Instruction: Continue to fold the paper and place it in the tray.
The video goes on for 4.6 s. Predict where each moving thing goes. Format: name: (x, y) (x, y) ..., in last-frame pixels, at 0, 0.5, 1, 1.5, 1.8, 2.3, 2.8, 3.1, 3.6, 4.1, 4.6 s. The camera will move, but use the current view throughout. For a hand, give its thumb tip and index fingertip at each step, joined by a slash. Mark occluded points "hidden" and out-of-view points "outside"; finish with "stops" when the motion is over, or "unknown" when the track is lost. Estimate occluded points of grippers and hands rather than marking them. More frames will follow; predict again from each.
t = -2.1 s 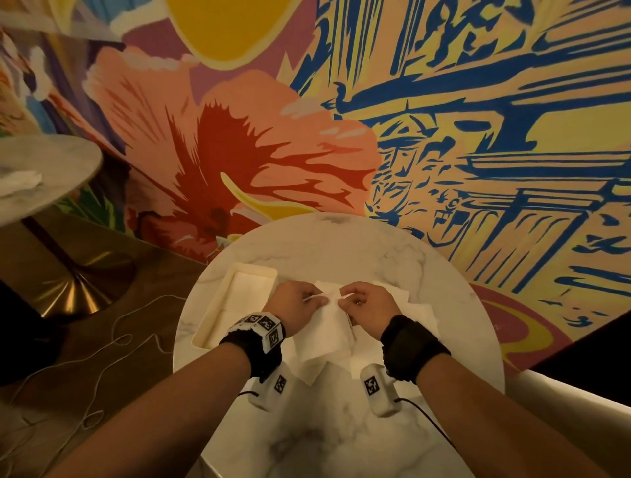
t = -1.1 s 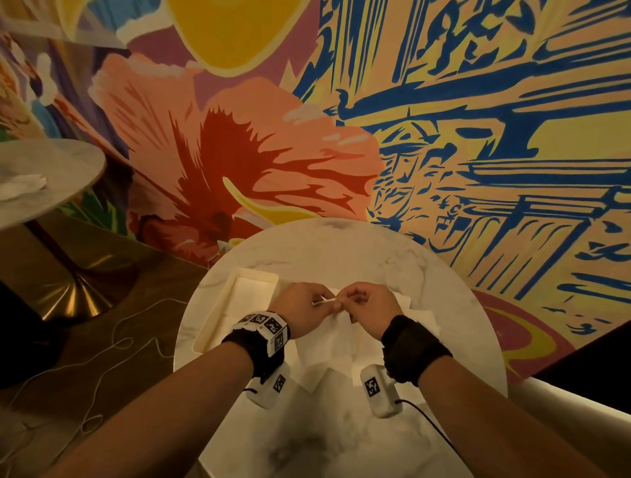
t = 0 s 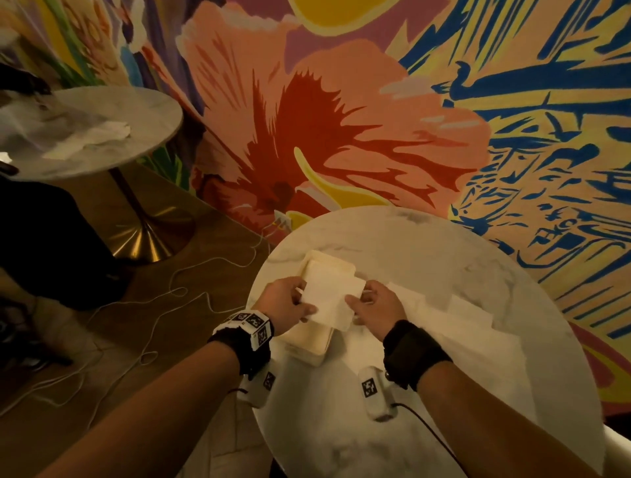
white paper napkin: (330, 296) (305, 313) (299, 320) (307, 324) stops
white paper napkin: hidden hidden hidden hidden (436, 355) (436, 355) (425, 352) (419, 336) (400, 333) (391, 333) (410, 326)
left hand: (315, 308)/(307, 293) (280, 298)/(277, 291) (280, 300)/(278, 292) (318, 282)/(319, 273) (412, 326)/(414, 312) (462, 355)/(465, 349) (463, 334)/(465, 336) (478, 345)/(470, 338) (453, 325)/(443, 323) (435, 314)/(428, 316) (418, 309)/(416, 304)
right hand: (347, 297)/(353, 291) (326, 298)/(324, 299) (322, 304)/(317, 310) (365, 290)/(362, 284) (471, 328)/(471, 318) (505, 380)/(512, 360) (506, 351)/(504, 351) (479, 346)/(479, 347) (459, 323)/(457, 324) (432, 319)/(434, 319) (458, 310)/(457, 313)

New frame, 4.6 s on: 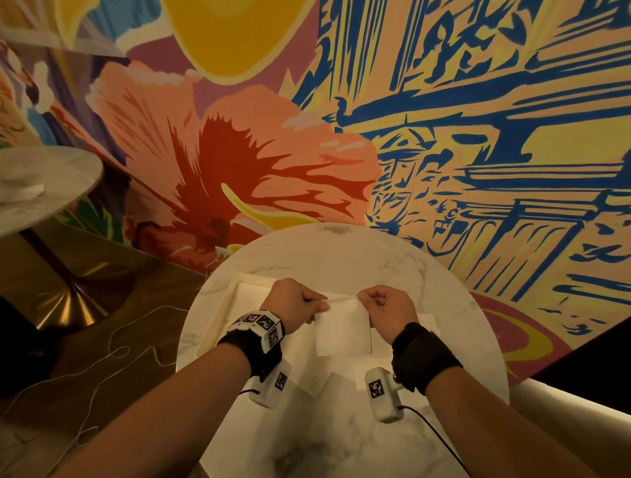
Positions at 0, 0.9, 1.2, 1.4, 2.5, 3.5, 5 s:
white paper napkin: (342, 326) (276, 308) (263, 294) (263, 304) (259, 302) (250, 298) (250, 298)
white paper napkin: hidden hidden hidden hidden hidden (378, 339) (358, 320)
left hand: (325, 303)/(325, 299) (257, 313)/(236, 318) (218, 311)/(214, 313) (216, 312)/(212, 308) (220, 311)/(217, 307) (356, 342)/(355, 329) (351, 305)/(341, 298)
right hand: (361, 297)/(358, 299) (289, 288)/(289, 288) (274, 273)/(275, 273) (271, 279)/(272, 279) (243, 315)/(238, 295) (399, 344)/(404, 337) (375, 296)/(373, 298)

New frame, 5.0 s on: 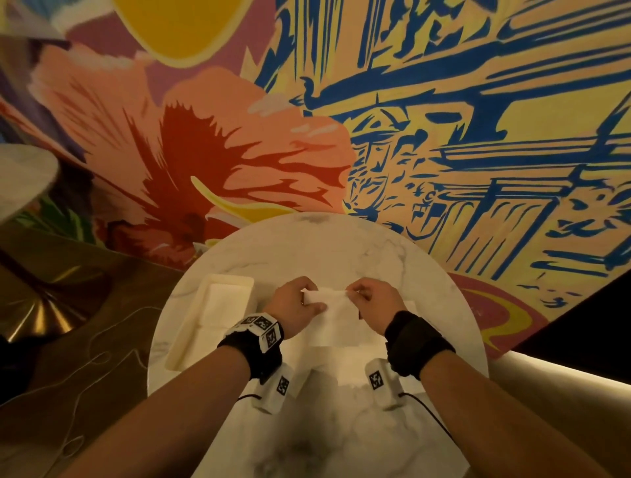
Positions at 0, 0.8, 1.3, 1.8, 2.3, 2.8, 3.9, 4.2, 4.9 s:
white paper napkin: (332, 317) (324, 320) (277, 292) (216, 312) (208, 340) (202, 349) (204, 343) stops
white paper napkin: hidden hidden hidden hidden hidden hidden (321, 338) (321, 338) (326, 326)
left hand: (325, 302)/(315, 295) (301, 290)/(303, 295) (269, 299)/(263, 289) (204, 324)/(200, 303) (178, 346)/(177, 328) (181, 346)/(180, 327) (291, 318)/(292, 302) (312, 330)/(308, 309) (320, 304)/(324, 295)
right hand: (350, 291)/(348, 293) (340, 286)/(337, 291) (288, 307)/(303, 267) (236, 290)/(236, 291) (223, 327)/(225, 329) (206, 336)/(209, 318) (331, 339)/(335, 322) (347, 371)/(346, 346) (347, 336)/(355, 321)

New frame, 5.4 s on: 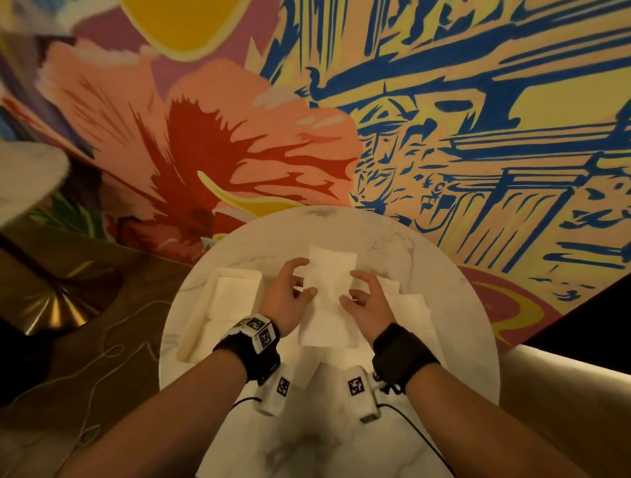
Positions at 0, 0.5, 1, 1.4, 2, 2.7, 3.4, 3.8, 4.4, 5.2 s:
white paper napkin: (329, 297) (331, 294) (329, 296) (328, 309) (329, 301) (299, 287) (238, 284) (232, 300) stops
left hand: (312, 285)/(309, 261) (312, 286)/(316, 269) (310, 279)/(313, 282) (330, 287)/(327, 289) (320, 279)/(315, 277) (289, 293)/(283, 276) (194, 323)/(194, 304) (194, 323)/(192, 301) (194, 322)/(193, 301) (249, 293)/(250, 278)
right hand: (339, 298)/(346, 275) (345, 286)/(341, 275) (345, 283)/(344, 282) (332, 288)/(331, 290) (353, 277)/(350, 280) (316, 290)/(323, 273) (249, 266)/(252, 266) (237, 281)/(239, 281) (221, 313)/(214, 289) (307, 286)/(306, 288)

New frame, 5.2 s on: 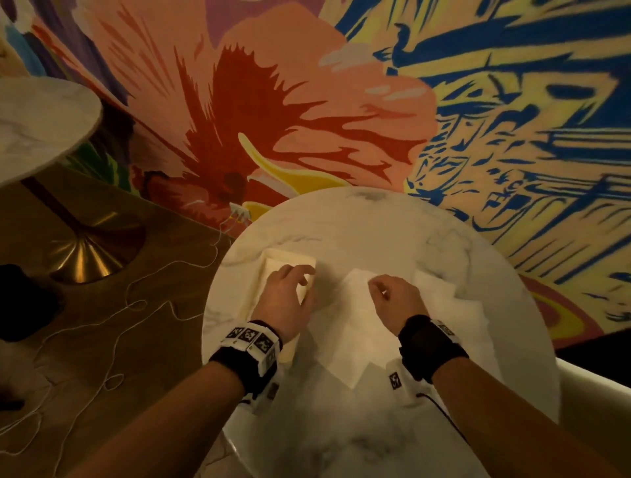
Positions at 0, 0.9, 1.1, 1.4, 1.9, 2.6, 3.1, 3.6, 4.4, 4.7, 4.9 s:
white paper napkin: hidden (456, 351) (459, 348) (472, 342) (456, 326) (396, 308) (383, 331) (385, 323) (294, 307) (269, 319) (269, 325)
left hand: (314, 287)/(315, 270) (434, 366)/(430, 332) (439, 362)/(430, 326) (461, 327)/(435, 291) (437, 308)/(445, 299) (391, 304)/(379, 279) (402, 303)/(397, 300) (374, 294)/(374, 293) (278, 313)/(268, 294) (234, 317)/(233, 304) (236, 329)/(237, 311)
right hand: (373, 284)/(369, 285) (472, 344)/(477, 336) (472, 337)/(476, 335) (492, 331)/(493, 326) (481, 317)/(483, 307) (422, 289)/(419, 292) (401, 302)/(399, 308) (409, 294)/(406, 298) (312, 282)/(310, 285) (287, 291)/(284, 296) (283, 301)/(281, 307)

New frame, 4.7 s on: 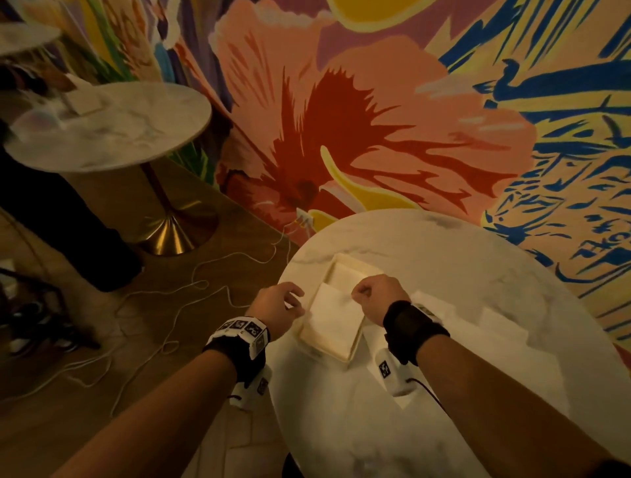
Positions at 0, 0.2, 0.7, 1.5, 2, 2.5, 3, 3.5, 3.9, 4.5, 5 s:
white paper napkin: hidden hidden hidden hidden (481, 374) (482, 372) (513, 373) (513, 362) (484, 362) (478, 333) (455, 310)
left hand: (303, 308)/(304, 296) (302, 320)/(306, 303) (303, 321)/(305, 302) (401, 308)/(404, 289) (465, 391)/(455, 357) (463, 372)/(460, 345) (494, 340)/(501, 341) (500, 331)/(500, 336) (503, 337)/(492, 334) (469, 334)/(459, 318) (445, 325)/(441, 303)
right hand: (355, 296)/(352, 299) (347, 304)/(345, 309) (334, 314)/(337, 301) (430, 324)/(430, 313) (500, 392)/(510, 374) (503, 376)/(505, 366) (534, 362)/(532, 354) (537, 347)/(530, 346) (502, 334)/(495, 336) (503, 317)/(503, 309) (471, 337)/(474, 334)

